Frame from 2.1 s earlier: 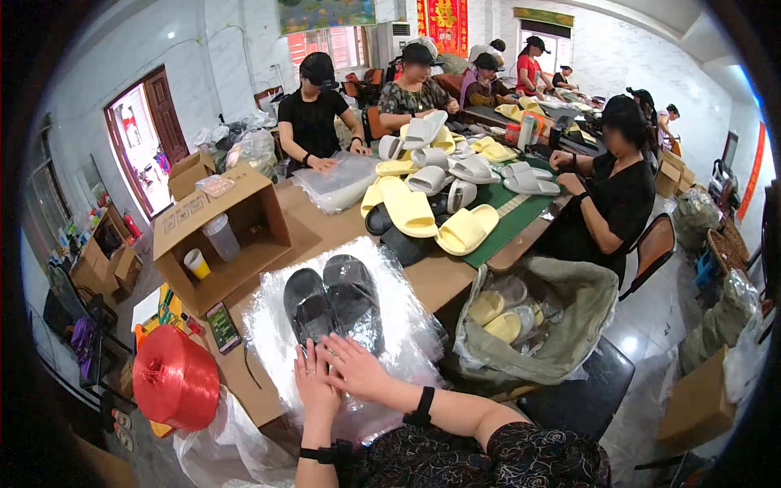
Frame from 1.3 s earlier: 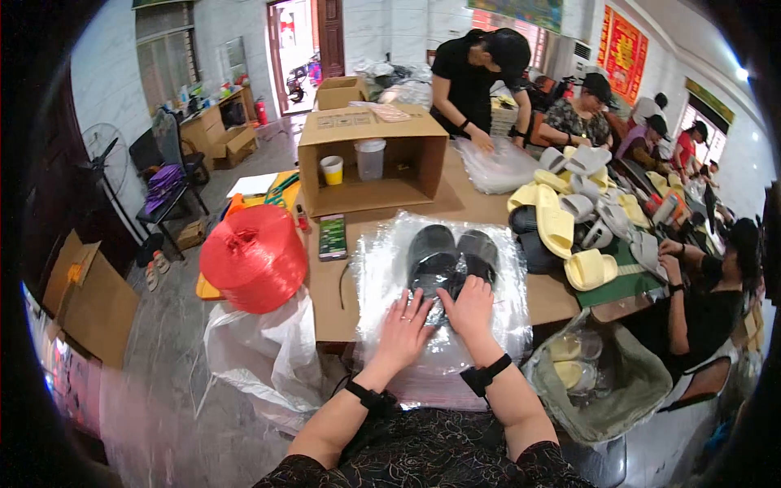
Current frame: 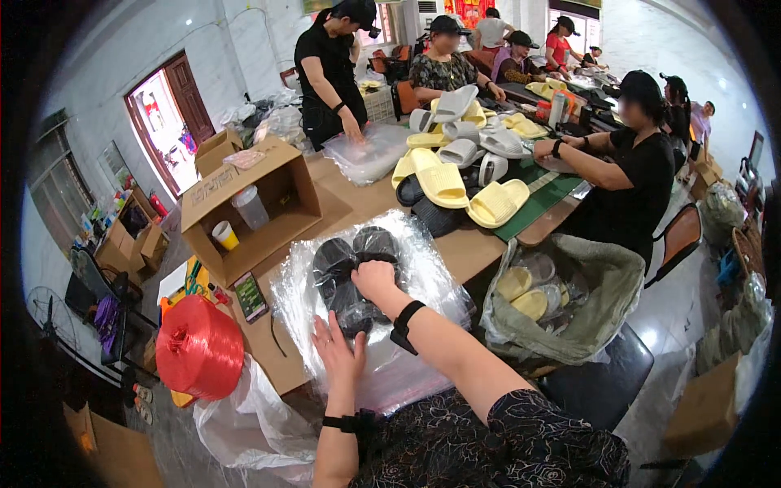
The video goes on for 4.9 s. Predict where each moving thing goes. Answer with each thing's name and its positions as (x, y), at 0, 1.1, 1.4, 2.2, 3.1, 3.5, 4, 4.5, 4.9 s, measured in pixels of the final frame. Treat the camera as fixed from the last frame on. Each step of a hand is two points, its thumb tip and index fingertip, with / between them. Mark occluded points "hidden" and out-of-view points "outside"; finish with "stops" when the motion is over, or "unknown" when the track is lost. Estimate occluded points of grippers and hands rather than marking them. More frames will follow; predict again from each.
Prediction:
pair of black slippers in clear bag: (355, 276) (516, 252) (553, 296) hidden (554, 300) stops
pair of yellow slippers: (498, 203) (498, 203) (498, 203) (493, 207) (404, 272) (403, 266) (405, 267) (417, 287) (392, 299)
left hand: (361, 333)/(329, 313) (375, 342)/(316, 314) (372, 346)/(313, 318) (380, 344)/(325, 322) (381, 338)/(327, 315) unknown
right hand: (351, 271)/(365, 277) (528, 250)/(523, 254) (555, 294)/(543, 301) (485, 208)/(500, 196) (404, 286)/(410, 271) (425, 271)/(416, 258) (411, 262)/(408, 257) (438, 285)/(440, 278) (389, 298)/(398, 292)

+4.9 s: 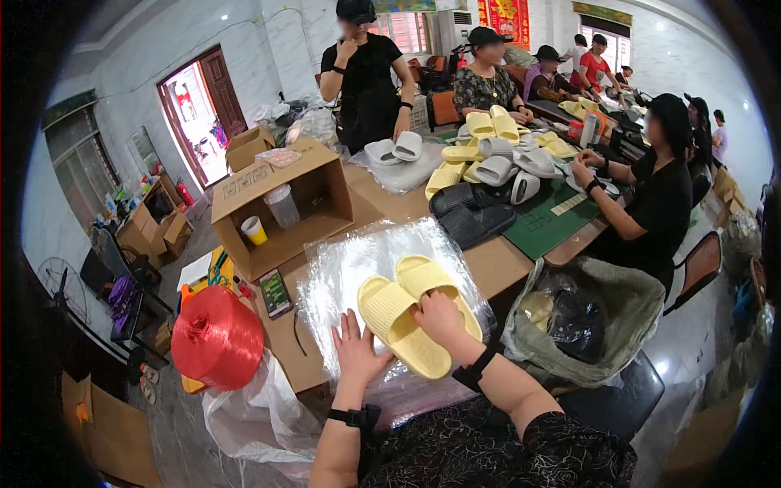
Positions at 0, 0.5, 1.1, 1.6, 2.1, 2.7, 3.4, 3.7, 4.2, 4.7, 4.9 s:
pair of yellow slippers: (417, 310) (422, 311) (482, 315) (475, 319) (471, 322) (497, 308) (483, 319) (440, 353) (448, 353) stops
left hand: (395, 348)/(370, 317) (396, 348)/(368, 317) (403, 380)/(395, 337) (406, 335)/(391, 311) (399, 341)/(386, 314) (376, 326)/(370, 309) (387, 335)/(379, 318) (381, 325)/(379, 324) (380, 324)/(376, 321) (387, 340)/(379, 312) (382, 330)/(382, 313)
right hand: (413, 308)/(423, 302) (422, 310)/(430, 311) (495, 315)/(491, 310) (486, 320)/(485, 305) (482, 322)/(483, 311) (511, 308)/(508, 298) (494, 318)/(493, 307) (460, 350)/(454, 337) (456, 354)/(466, 351) stops

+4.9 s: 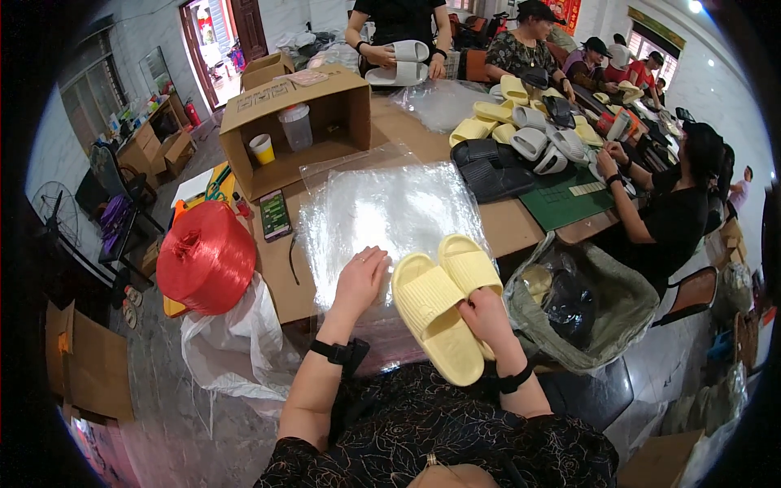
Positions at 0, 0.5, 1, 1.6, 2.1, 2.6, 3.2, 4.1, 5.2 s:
pair of yellow slippers: (447, 300) (442, 290) (399, 231) (398, 224) stops
clear plastic bag: (382, 233) (391, 247) (396, 245) (398, 244) (401, 246) (402, 246) (399, 238) stops
left hand: (384, 269)/(387, 251) (405, 280)/(418, 261) (391, 284)/(408, 269) (363, 306)/(363, 267) (333, 320)/(342, 296) (339, 320)/(349, 314) (330, 264)/(333, 264) (381, 271)/(371, 243) (371, 276)/(364, 248)
right hand: (459, 303)/(466, 302) (440, 289)/(451, 289) (401, 230)/(409, 227) (408, 258)/(412, 234) (488, 284)/(480, 265) (481, 290)/(476, 287) (481, 241)/(476, 248) (400, 270)/(402, 240) (445, 248)/(458, 216)

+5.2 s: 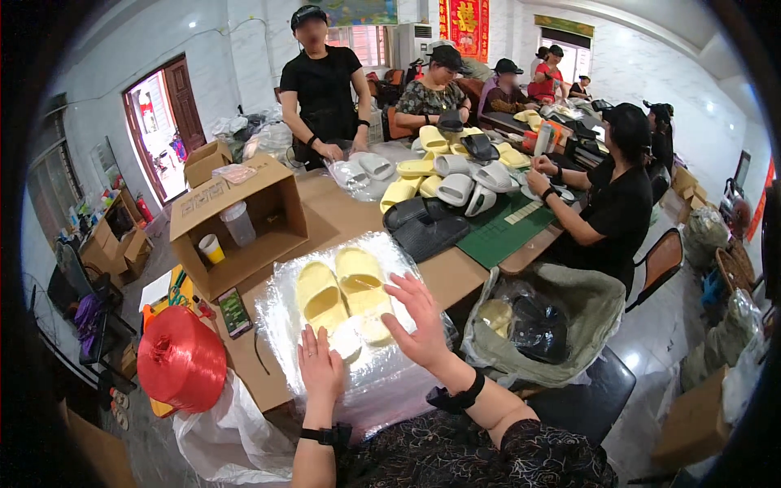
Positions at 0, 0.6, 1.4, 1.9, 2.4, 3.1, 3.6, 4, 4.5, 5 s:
right hand: (386, 316)/(390, 286) (572, 479)/outside (589, 476)/outside outside outside outside outside (315, 347)/(308, 328) (360, 342)/(356, 313) (370, 317)/(365, 287)

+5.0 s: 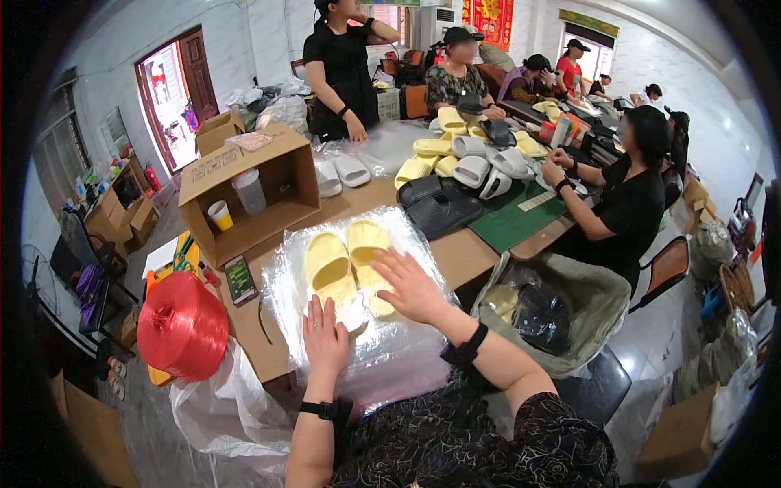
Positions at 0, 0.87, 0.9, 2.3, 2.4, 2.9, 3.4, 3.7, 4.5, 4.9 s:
pair of yellow slippers: (353, 272) (353, 272) (353, 272) (351, 272) (353, 271) (356, 267) (375, 263) (508, 269) (537, 295) (537, 295)
clear plastic bag: (355, 281) (355, 281) (355, 281) (353, 279) (354, 278) (357, 274) (376, 269) (510, 272) (538, 293) (538, 293)
right hand: (379, 292)/(377, 262) (399, 292)/(397, 271) (396, 291)/(394, 269) (345, 271)/(353, 271) (344, 269)/(353, 269) (342, 267)/(351, 268) (384, 258)/(387, 262) (517, 274)/(511, 274) (445, 230)/(455, 212) (435, 196)/(447, 192)

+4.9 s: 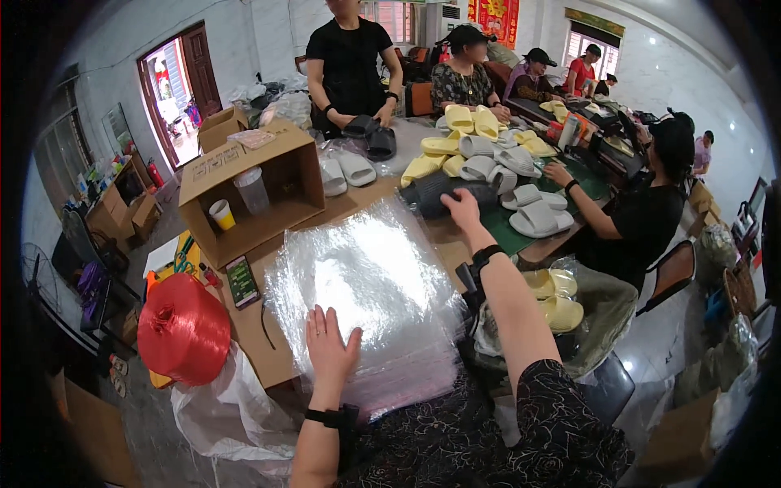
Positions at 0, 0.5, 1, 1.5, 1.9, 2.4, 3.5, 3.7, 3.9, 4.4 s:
pair of black slippers: (447, 194) (403, 196) (359, 286) (353, 281) (357, 285) (372, 300) stops
left hand: (357, 331)/(329, 310) (357, 329)/(328, 309) (359, 332)/(339, 320) (359, 331)/(338, 319) (360, 330)/(336, 316) (354, 334)/(325, 310) (346, 337)/(326, 315) stops
right hand: (442, 196)/(454, 193) (412, 171)/(416, 176) (353, 301)/(358, 272) (354, 289)/(356, 254) (353, 283)/(363, 276) (364, 294)/(383, 284) stops

